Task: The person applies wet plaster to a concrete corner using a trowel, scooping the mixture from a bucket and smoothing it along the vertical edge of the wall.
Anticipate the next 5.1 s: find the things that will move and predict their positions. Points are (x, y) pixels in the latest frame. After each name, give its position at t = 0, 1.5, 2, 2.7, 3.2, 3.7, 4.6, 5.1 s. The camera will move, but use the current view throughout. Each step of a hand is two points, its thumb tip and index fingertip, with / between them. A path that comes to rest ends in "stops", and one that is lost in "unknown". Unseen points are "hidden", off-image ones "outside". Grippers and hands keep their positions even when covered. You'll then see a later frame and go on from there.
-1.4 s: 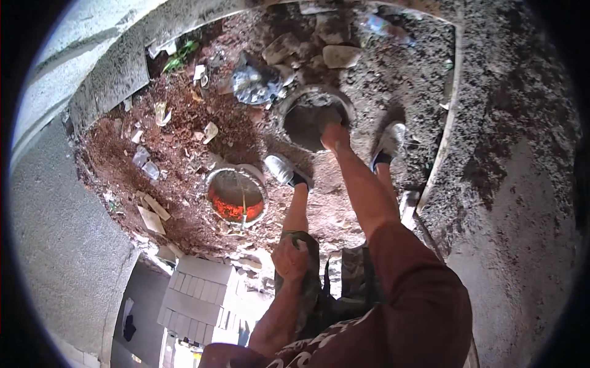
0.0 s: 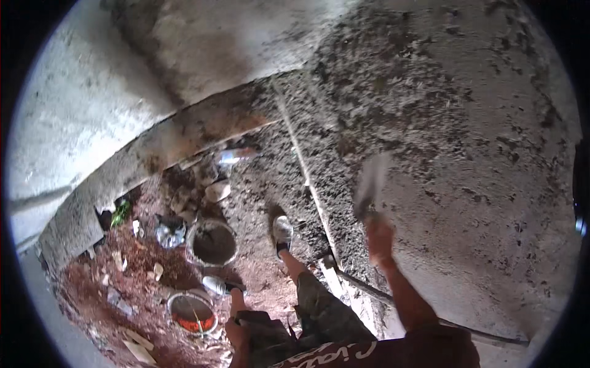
metal plastering trowel: (371, 189) (134, 361) (429, 173) (211, 238) (211, 247) (265, 258) (351, 267) (245, 243)
dark mortar bucket: (212, 243) (212, 243) (212, 243) (212, 243) (212, 243) (212, 243) (209, 239) (213, 270)
left hand: (241, 320)/(233, 317) (223, 326)/(216, 323) (235, 316)/(227, 311) (234, 334)/(224, 332) (252, 316)/(244, 312) (221, 303)/(215, 305) (205, 253)/(210, 254) (214, 278)/(207, 274)
right hand: (367, 217)/(366, 216) (177, 358)/(164, 352) (411, 214)/(409, 210) (218, 251)/(220, 249) (245, 243)/(242, 234) (312, 186)/(299, 182) (352, 286)/(355, 285) (267, 252)/(267, 248)

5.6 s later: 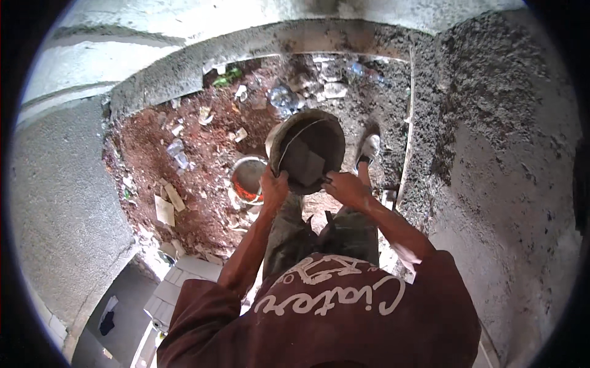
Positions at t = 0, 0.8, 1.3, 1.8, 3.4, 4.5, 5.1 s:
metal plastering trowel: (305, 165) (259, 173) (356, 157) (430, 148) (486, 141) (343, 113) (501, 97)
dark mortar bucket: (306, 151) (252, 156) (251, 213) (379, 132) (285, 133) (301, 118) (247, 171)
left hand: (285, 170)/(279, 160) (237, 181)/(240, 176) (247, 229)/(245, 222) (343, 143)/(336, 131) (254, 145)/(251, 142) (275, 140)/(267, 120) (231, 192)/(224, 186)
right hand: (328, 182)/(331, 176) (283, 197)/(291, 188) (511, 83)/(501, 70) (440, 168)/(438, 166) (480, 167)/(475, 171) (377, 147)/(381, 140) (491, 124)/(490, 125)

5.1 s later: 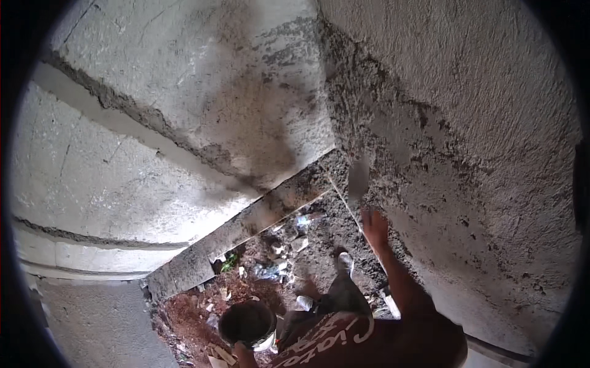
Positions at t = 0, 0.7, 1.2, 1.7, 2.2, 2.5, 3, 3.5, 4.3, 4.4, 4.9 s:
metal plastering trowel: (359, 182) (319, 263) (290, 274) (319, 278) (347, 281) (324, 266) (282, 264) (309, 263) (350, 260) (342, 270) (282, 271)
dark mortar bucket: (247, 325) (307, 274) (273, 291) (248, 312) (289, 281) (314, 282) (272, 283) (249, 309) (323, 282) (321, 282) (267, 287)
left hand: (245, 339)/(240, 336) (289, 291)/(283, 279) (258, 311)/(254, 302) (242, 329)/(240, 326) (269, 294)/(266, 285) (293, 296)/(289, 283) (259, 304)/(255, 295) (240, 326)/(240, 323) (303, 295)/(299, 282) (301, 299)/(294, 283) (257, 312)/(251, 303)
right hand: (363, 213)/(367, 212) (325, 294)/(328, 291) (298, 304)/(305, 298) (317, 229)/(319, 225) (357, 318)/(360, 316) (328, 300)/(332, 298) (292, 295)/(296, 291) (351, 212)/(350, 212) (352, 298)/(354, 296) (334, 303)/(336, 300) (287, 301)/(293, 296)

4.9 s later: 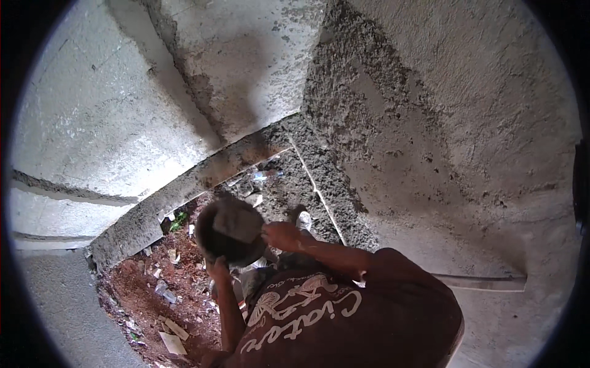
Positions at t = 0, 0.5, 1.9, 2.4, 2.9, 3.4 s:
metal plastering trowel: (240, 223) (378, 124) (257, 237) stops
dark mortar bucket: (230, 233) (214, 269) (247, 233) (254, 231) stops
long straightedge screed bar: (456, 282) (456, 282) (456, 282) (456, 282) (443, 295) (413, 273)
left hand: (223, 259)/(215, 251) (202, 283)/(200, 278) (241, 228)/(236, 222) (244, 247)/(244, 246) (277, 243)/(278, 244) (360, 234)/(364, 237)
right hand: (261, 238)/(266, 233) (365, 155)/(364, 161) (365, 310)/(367, 309) (465, 279)/(464, 288) (442, 292)/(454, 291) (461, 298)/(461, 296)

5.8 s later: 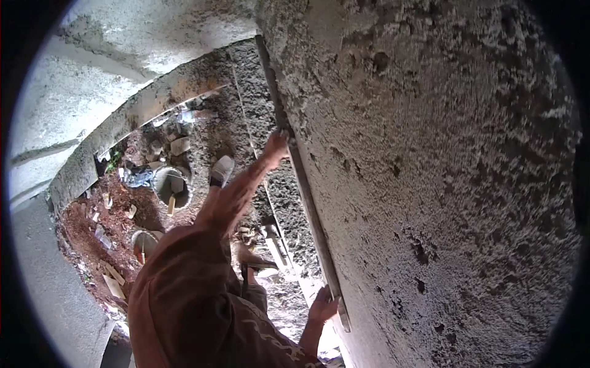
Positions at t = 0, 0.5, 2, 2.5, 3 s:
long straightedge screed bar: (306, 198) (312, 198) (308, 182) (316, 184) (327, 187)
left hand: (284, 123)/(290, 124) (285, 132)/(286, 122) (264, 83)/(265, 77) (279, 91)/(284, 97) (297, 94)/(297, 101)
right hand: (338, 294)/(335, 284) (340, 299)/(337, 289) (343, 292)/(346, 282) (353, 310)/(354, 300) (368, 332)/(364, 316)

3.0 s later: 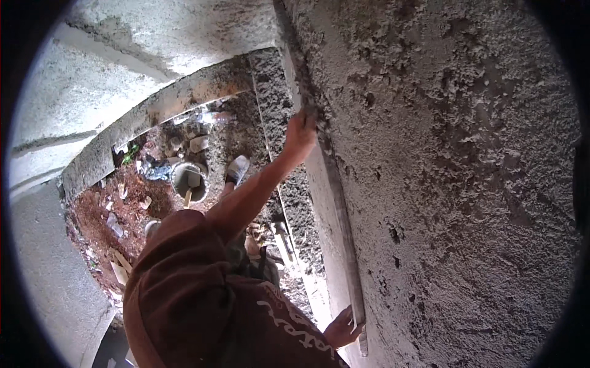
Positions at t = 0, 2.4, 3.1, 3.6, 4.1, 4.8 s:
long straightedge screed bar: (336, 191) (371, 192) (381, 202) (405, 211) (385, 235) (377, 228)
left hand: (313, 111)/(313, 116) (352, 85)/(343, 78) (373, 42)/(358, 40) (421, 11)/(400, 3) (367, 23)/(356, 16) (363, 30)/(351, 20)
right hand: (362, 322)/(360, 308) (360, 330)/(368, 330) (365, 335)/(371, 328) (375, 337)/(370, 321) (378, 343)/(377, 324) (376, 340)/(377, 323)

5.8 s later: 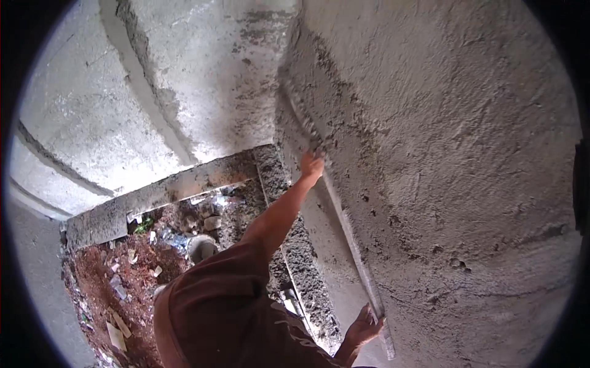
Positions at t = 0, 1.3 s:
long straightedge screed bar: (343, 219) (378, 212)
left hand: (325, 145)/(321, 142) (344, 112)/(337, 113)
right hand: (384, 318)/(380, 307) (405, 328)/(400, 316)

